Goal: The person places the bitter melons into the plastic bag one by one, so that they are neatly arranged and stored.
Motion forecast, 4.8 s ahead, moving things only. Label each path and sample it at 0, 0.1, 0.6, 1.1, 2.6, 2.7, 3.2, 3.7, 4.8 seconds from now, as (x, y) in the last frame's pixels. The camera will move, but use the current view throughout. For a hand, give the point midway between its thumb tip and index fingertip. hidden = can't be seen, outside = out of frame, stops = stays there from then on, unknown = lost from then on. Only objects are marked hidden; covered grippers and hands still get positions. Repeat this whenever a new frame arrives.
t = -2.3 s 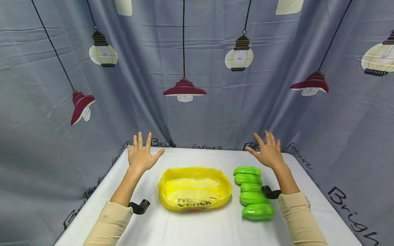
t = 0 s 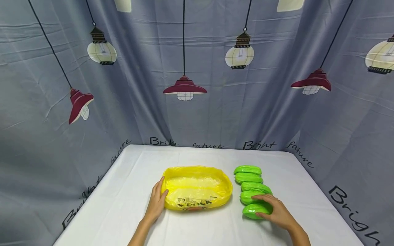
green bitter melon: (258, 211) (258, 211) (258, 211) (257, 212) (247, 199) (247, 196) (236, 179) (212, 167) (175, 182)
right hand: (257, 207) (257, 207) (259, 210) (258, 212) (251, 195) (250, 192) (243, 177) (217, 164) (180, 178)

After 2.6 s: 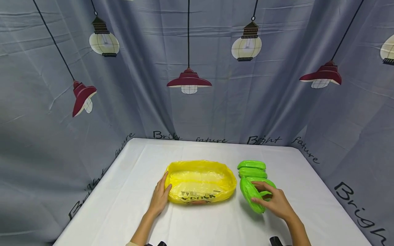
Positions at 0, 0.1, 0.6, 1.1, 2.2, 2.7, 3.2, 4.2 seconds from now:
green bitter melon: (252, 195) (251, 193) (241, 175) (216, 163) (179, 177) (174, 181) stops
right hand: (255, 191) (254, 188) (247, 173) (222, 160) (184, 173) (178, 177) (176, 176) (179, 175)

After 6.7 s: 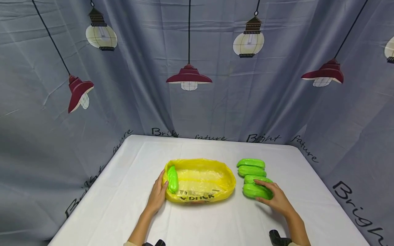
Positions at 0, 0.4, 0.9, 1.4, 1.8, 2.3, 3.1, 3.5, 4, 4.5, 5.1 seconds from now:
green bitter melon: (258, 192) (257, 192) (257, 193) (258, 195) (259, 197) (255, 197) (235, 171) (212, 167) (194, 174) (188, 178) (184, 180)
right hand: (259, 191) (257, 195) (258, 196) (257, 196) (257, 196) (255, 193) (239, 172) (216, 167) (197, 172) (190, 174) (186, 178)

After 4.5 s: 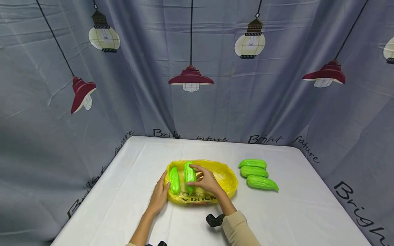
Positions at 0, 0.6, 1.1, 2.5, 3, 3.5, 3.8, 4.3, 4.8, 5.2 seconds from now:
right hand: (191, 175) (188, 179) (187, 181) (198, 171) (222, 160) (251, 163) (261, 171) (264, 179) (263, 184) (264, 186)

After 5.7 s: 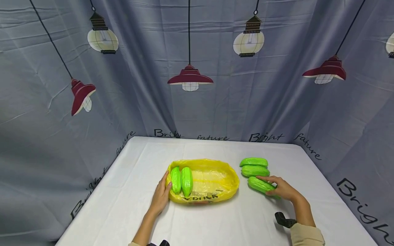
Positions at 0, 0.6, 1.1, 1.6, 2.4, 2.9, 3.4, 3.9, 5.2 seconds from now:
green bitter melon: (263, 187) (259, 184) (254, 175) (245, 167) (220, 164) (206, 172) (199, 179) stops
right hand: (265, 186) (262, 184) (257, 173) (249, 163) (225, 161) (211, 168) (203, 175) (201, 177) (205, 176)

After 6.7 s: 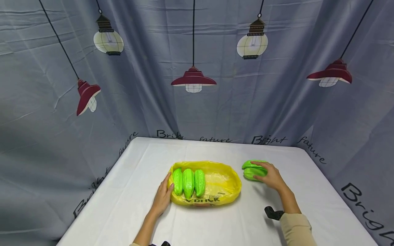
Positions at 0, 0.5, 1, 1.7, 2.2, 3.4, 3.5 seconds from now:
green bitter melon: (256, 174) (257, 174) (255, 174) (256, 177) (256, 179) (237, 167) (235, 166)
right hand: (257, 170) (257, 175) (256, 178) (256, 179) (255, 180) (242, 167) (239, 167)

